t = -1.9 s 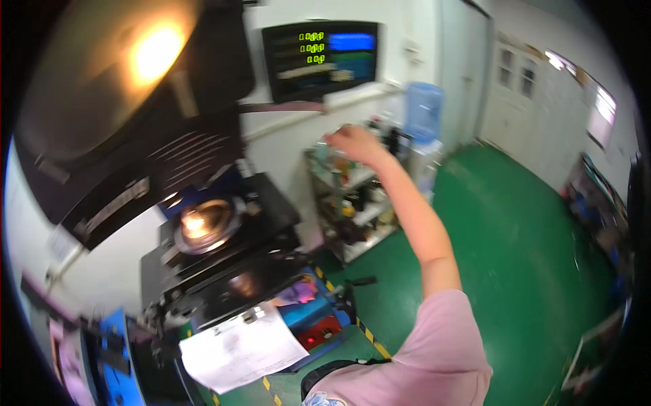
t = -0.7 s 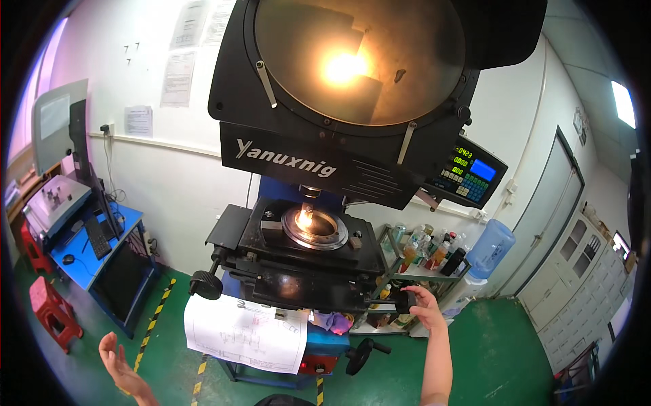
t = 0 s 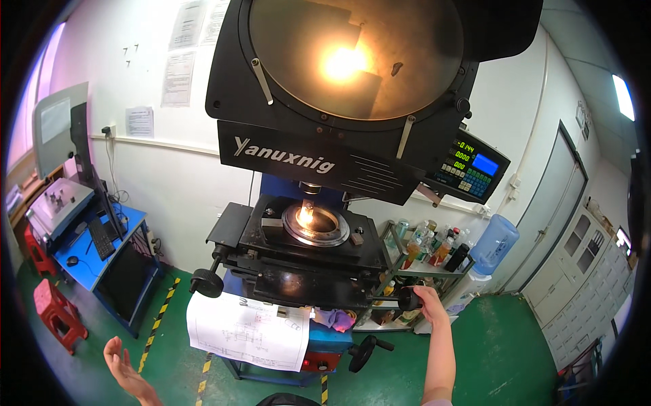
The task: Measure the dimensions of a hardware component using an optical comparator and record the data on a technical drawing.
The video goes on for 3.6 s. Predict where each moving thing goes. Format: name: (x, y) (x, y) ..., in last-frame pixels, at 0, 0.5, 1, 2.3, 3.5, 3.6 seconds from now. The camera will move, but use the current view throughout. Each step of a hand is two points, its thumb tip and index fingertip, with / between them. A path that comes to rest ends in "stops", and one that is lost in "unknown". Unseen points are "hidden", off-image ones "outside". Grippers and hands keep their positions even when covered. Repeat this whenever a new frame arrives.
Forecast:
right hand: (417, 288)/(407, 290) (414, 285)/(407, 293) (413, 285)/(405, 293) (439, 156)/(447, 137) (435, 196)/(443, 187) (436, 214)/(438, 206)

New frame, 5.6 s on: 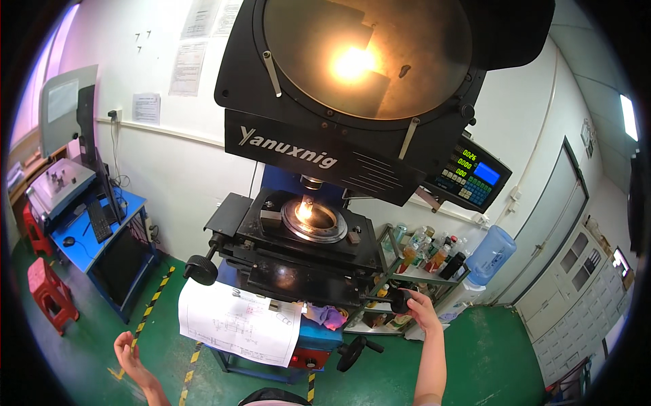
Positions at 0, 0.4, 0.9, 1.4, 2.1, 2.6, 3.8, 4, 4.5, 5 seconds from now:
right hand: (408, 300)/(401, 290) (411, 289)/(401, 304) (414, 287)/(407, 299) (403, 294)/(396, 293) (412, 297)/(403, 291) (412, 293)/(404, 296) (413, 290)/(403, 297) (412, 291)/(402, 298) (413, 283)/(402, 282) (421, 183)/(448, 163)

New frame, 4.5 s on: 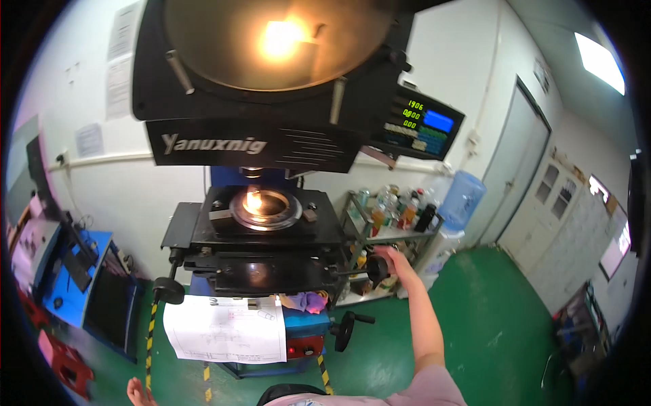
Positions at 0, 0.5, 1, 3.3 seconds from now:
left hand: (133, 390)/(130, 380) (133, 399)/(127, 390) outside/(125, 400) (145, 385)/(143, 377)
right hand: (390, 248)/(379, 248) (376, 144)/(401, 119) (372, 122)/(396, 98) (398, 261)/(386, 270)

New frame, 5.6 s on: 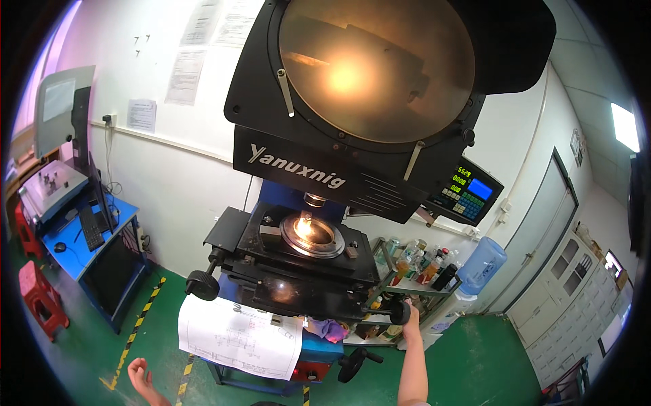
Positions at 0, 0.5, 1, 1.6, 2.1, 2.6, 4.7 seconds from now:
right hand: (408, 301)/(400, 309) (413, 298)/(405, 307) (414, 298)/(407, 309) (415, 301)/(409, 313) (407, 309)/(401, 320) (401, 305)/(395, 314) (411, 309)/(405, 322)

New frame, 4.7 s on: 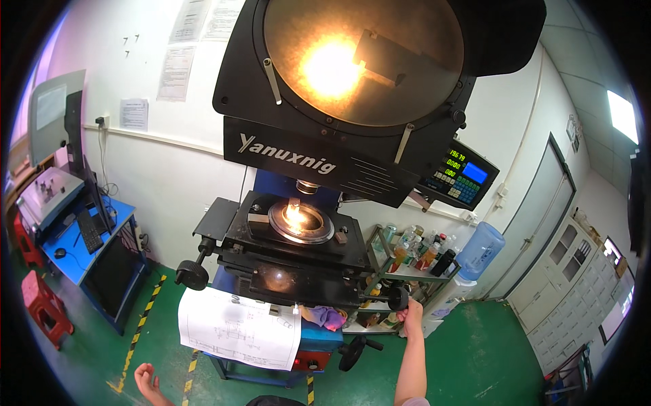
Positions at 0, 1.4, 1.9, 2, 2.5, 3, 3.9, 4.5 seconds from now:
black round stage adjustment knob: (398, 297) (398, 299) (398, 299) (398, 299) (396, 298) (395, 299) (413, 295) (413, 295)
right hand: (411, 296)/(404, 309) (405, 299)/(398, 288) (405, 297)/(397, 289) unknown

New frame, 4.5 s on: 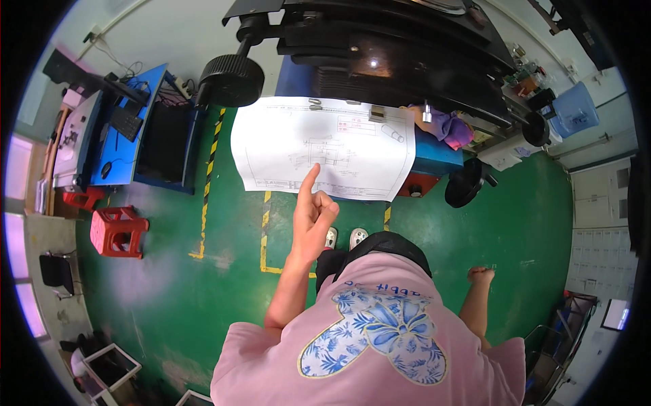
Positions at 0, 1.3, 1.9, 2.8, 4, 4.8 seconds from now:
black round stage adjustment knob: (535, 130) (518, 126) (521, 128) stops
left hand: (335, 208)/(317, 169) (318, 227)/(315, 211) (321, 225)/(318, 208) (326, 226)/(324, 211) (322, 227)/(321, 212) (304, 224)/(295, 208)
right hand: (490, 268)/(485, 269) (530, 116)/(515, 113) (530, 131)/(524, 110) (528, 138)/(523, 112) (554, 76)/(566, 64) unknown

